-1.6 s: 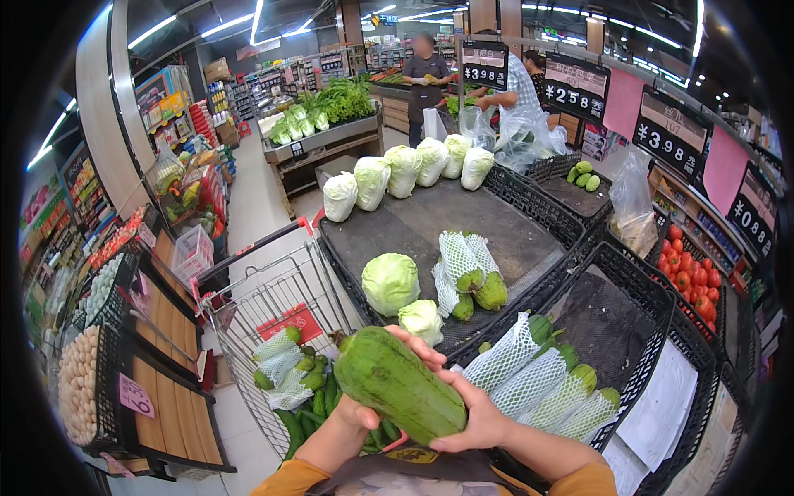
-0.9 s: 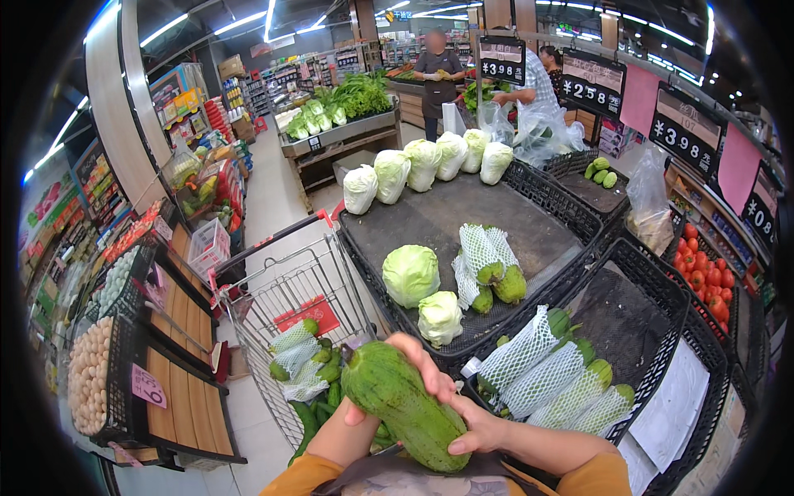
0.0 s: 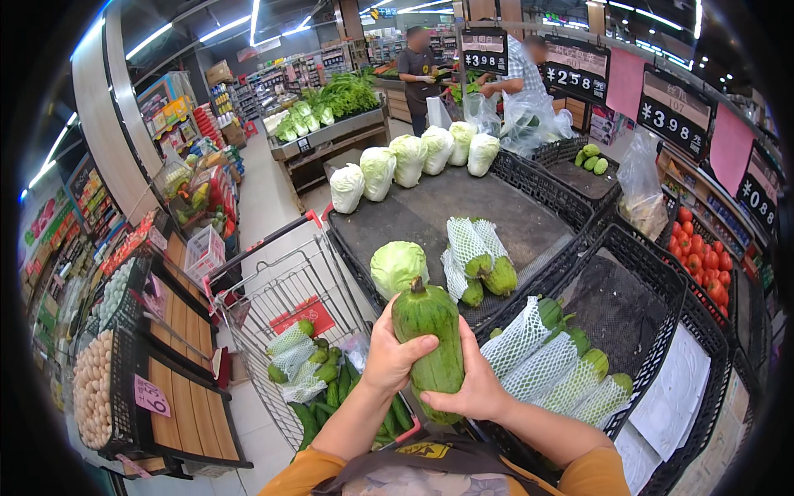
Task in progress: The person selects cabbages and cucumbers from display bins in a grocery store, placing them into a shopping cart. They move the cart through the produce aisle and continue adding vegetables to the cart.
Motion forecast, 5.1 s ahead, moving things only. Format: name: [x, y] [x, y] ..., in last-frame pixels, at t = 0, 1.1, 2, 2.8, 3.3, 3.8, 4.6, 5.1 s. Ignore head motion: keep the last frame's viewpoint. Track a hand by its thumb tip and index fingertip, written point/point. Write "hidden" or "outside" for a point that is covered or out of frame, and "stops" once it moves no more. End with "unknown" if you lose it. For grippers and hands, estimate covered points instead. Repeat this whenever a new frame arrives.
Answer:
bare green gourd: [431, 351] [488, 331] [535, 223] [525, 242] stops
light green gourd in foam net: [289, 337] [289, 337] [289, 337] [289, 337] [295, 340] [301, 346] [362, 386] [507, 360]
left hand: [436, 340]/[424, 293] outside [358, 419]/[380, 426] [298, 355]/[290, 345] [300, 355]/[284, 337] [300, 363]/[287, 341] [339, 408]/[399, 368] [499, 398]/[503, 326]
right hand: [425, 395]/[457, 311] [501, 333]/[481, 315] [526, 224]/[543, 212] [473, 300]/[463, 284] [437, 383]/[436, 373] [425, 398]/[425, 388] [353, 390]/[363, 315] [488, 370]/[527, 288]

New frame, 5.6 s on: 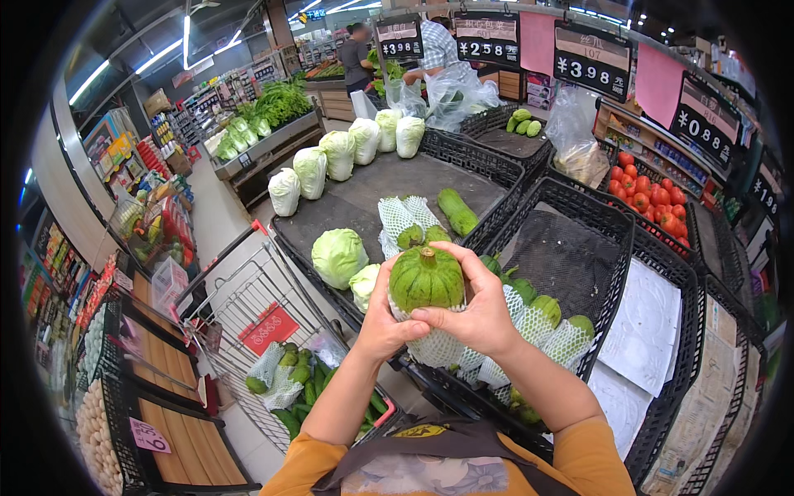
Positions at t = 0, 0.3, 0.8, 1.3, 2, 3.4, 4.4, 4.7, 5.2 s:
light green gourd in foam net: [429, 301] [427, 307] [427, 320] [445, 320] [525, 256] [525, 233] stops
dark green gourd in foam net: [264, 368] [264, 368] [264, 368] [264, 368] [264, 368] [277, 367] [280, 357] [396, 233] [569, 256]
left hand: [430, 328]/[412, 252] [427, 320]/[419, 256] [420, 325]/[424, 257] [461, 325]/[445, 240] [436, 292]/[416, 245] [283, 383]/[265, 367] [272, 389]/[297, 356] [274, 327]/[302, 300] [302, 323]/[317, 311]
right hand: [416, 314]/[433, 247] [427, 326]/[437, 239] [432, 375]/[454, 304] [440, 368]/[471, 308] [525, 261]/[534, 246] [418, 310]/[417, 300] [243, 343]/[239, 311] [410, 199]/[414, 182] [590, 208]/[579, 220]

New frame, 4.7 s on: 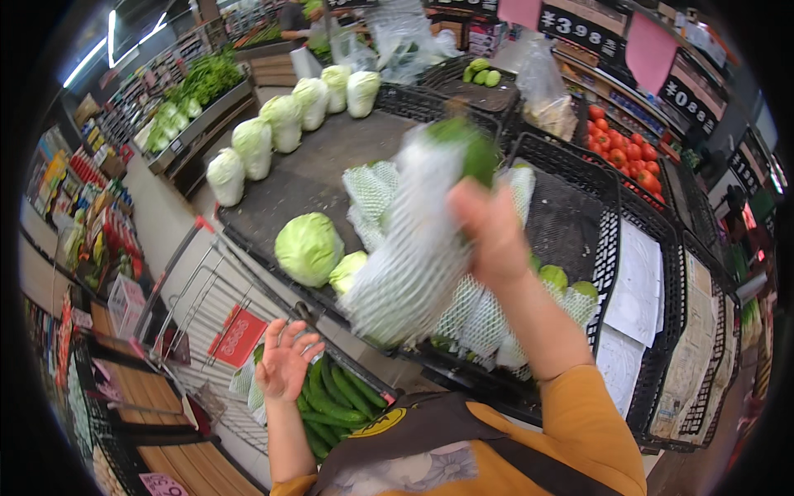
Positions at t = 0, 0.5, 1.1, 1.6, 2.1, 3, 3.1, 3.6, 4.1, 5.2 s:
dark green gourd in foam net: [416, 236] [558, 216] [545, 220] [557, 212] [543, 219] stops
green gourd in foam net: [274, 395] [274, 395] [274, 395] [274, 395] [276, 394] [256, 382] [261, 388] [327, 408] [520, 375] [552, 191]
left hand: [260, 366]/[281, 319] [286, 342]/[299, 322] [295, 352]/[309, 339] [323, 365]/[328, 360] [289, 396]/[275, 390] [263, 403]/[263, 377] [265, 413]/[273, 381] [320, 416]/[338, 361] [479, 398]/[495, 309] [414, 354]/[392, 310]
right hand: [446, 193]/[429, 160] [580, 168]/[567, 179] [569, 170]/[553, 180] [556, 189]/[561, 192] [522, 201]/[519, 191] [299, 387]/[304, 354] [260, 391]/[270, 334] [296, 421]/[292, 364] [504, 385]/[491, 285] [539, 176]/[547, 177]

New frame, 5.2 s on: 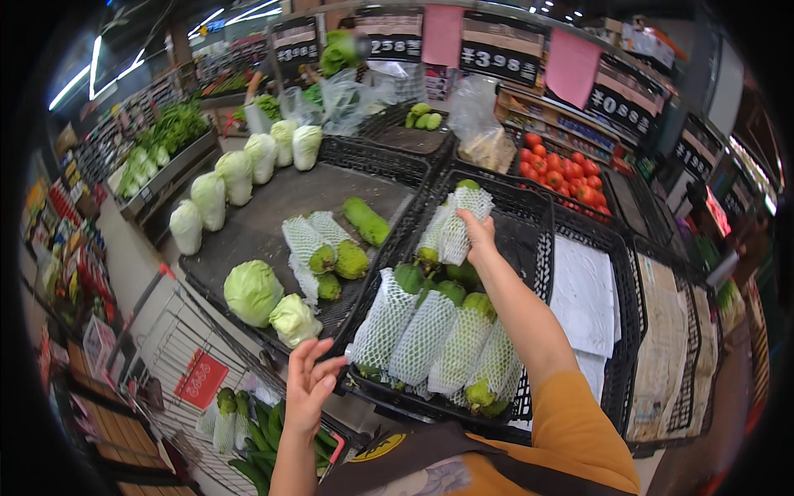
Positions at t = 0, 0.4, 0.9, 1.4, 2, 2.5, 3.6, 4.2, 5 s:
green gourd in foam net: [463, 221] [427, 225] stops
slim gourd in foam net: [225, 422] [225, 422] [225, 422] [225, 422] [229, 428] [214, 415] [348, 192] [354, 222] [354, 222]
left hand: [334, 378]/[315, 341] [293, 430]/[284, 418] [244, 431]/[236, 423] [246, 420]/[233, 415] [249, 418]/[231, 405] [216, 433]/[200, 426] [269, 374]/[265, 367] [253, 440]/[244, 438] [245, 414]/[226, 405]
right hand: [458, 210]/[470, 209] [427, 220]/[466, 212] [470, 119]/[500, 106] [315, 446]/[309, 438] [298, 446]/[294, 436] [307, 446]/[298, 439] [350, 200]/[364, 174] [365, 234]/[360, 215] [290, 404]/[286, 402]

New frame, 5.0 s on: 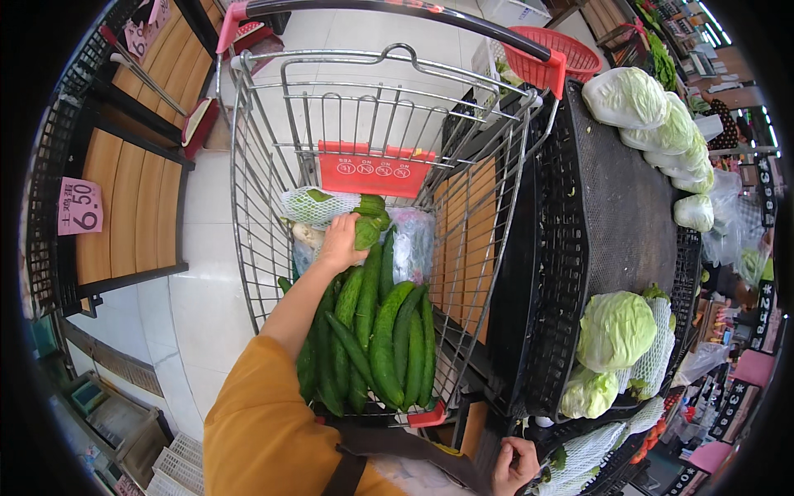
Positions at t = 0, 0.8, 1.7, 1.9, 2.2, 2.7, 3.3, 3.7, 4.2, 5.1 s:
green gourd half in foam net: [352, 233] [615, 447] [664, 335] stops
blemished gourd in torn foam net: [330, 206] [330, 206] [330, 206] [330, 206] [330, 204] [340, 221] [463, 447] outside outside [625, 421]
left hand: [365, 250]/[357, 215] outside/[632, 411] [332, 258]/[321, 235] [333, 235]/[336, 210] [334, 212]/[341, 193] [329, 235]/[335, 207] [429, 484]/[481, 401] outside/[620, 469] outside/[678, 477] [514, 436]/[532, 408]
right hand: [509, 444]/[509, 438] [575, 476]/[628, 448] [646, 416]/[661, 412] [578, 446]/[591, 440] [541, 450]/[549, 446] [510, 464]/[518, 462] outside/[493, 433] outside/[556, 491] outside [631, 426]/[628, 429]

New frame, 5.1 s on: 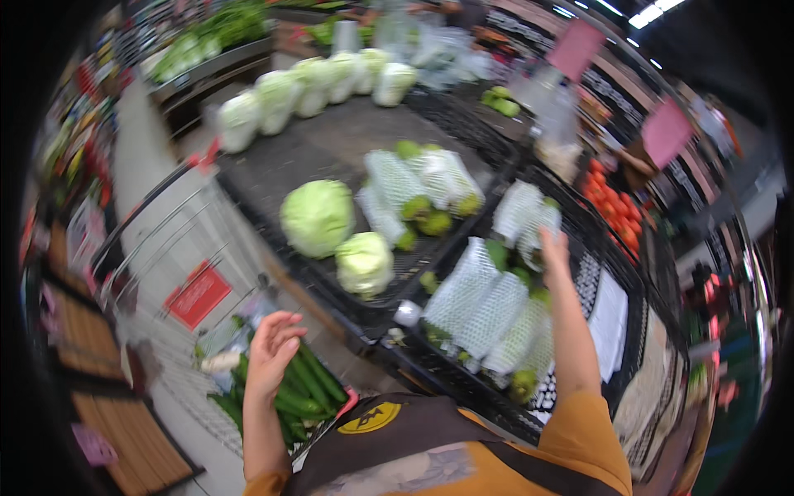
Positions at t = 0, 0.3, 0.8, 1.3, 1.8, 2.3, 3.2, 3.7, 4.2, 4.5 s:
small gourd in foam net: [223, 337] [223, 337] [223, 337] [221, 338] [221, 342] [188, 329] [475, 321] [558, 247] [559, 260] hidden
left hand: [296, 342]/[287, 314] [244, 310]/[237, 293] [227, 352]/[219, 342] [232, 335]/[229, 327] [232, 339]/[229, 327] [201, 331]/[186, 319] [425, 345]/[412, 240] [381, 355]/[379, 323] [204, 429]/[193, 415] [220, 483]/[210, 474]
right hand: [544, 231]/[557, 235] [544, 266]/[563, 251] [387, 375]/[385, 365] [365, 385]/[363, 377] [351, 389]/[350, 384] [304, 386]/[300, 364] [452, 389]/[491, 313] [563, 244]/[577, 245] [583, 223]/[588, 218] [500, 233]/[512, 212]

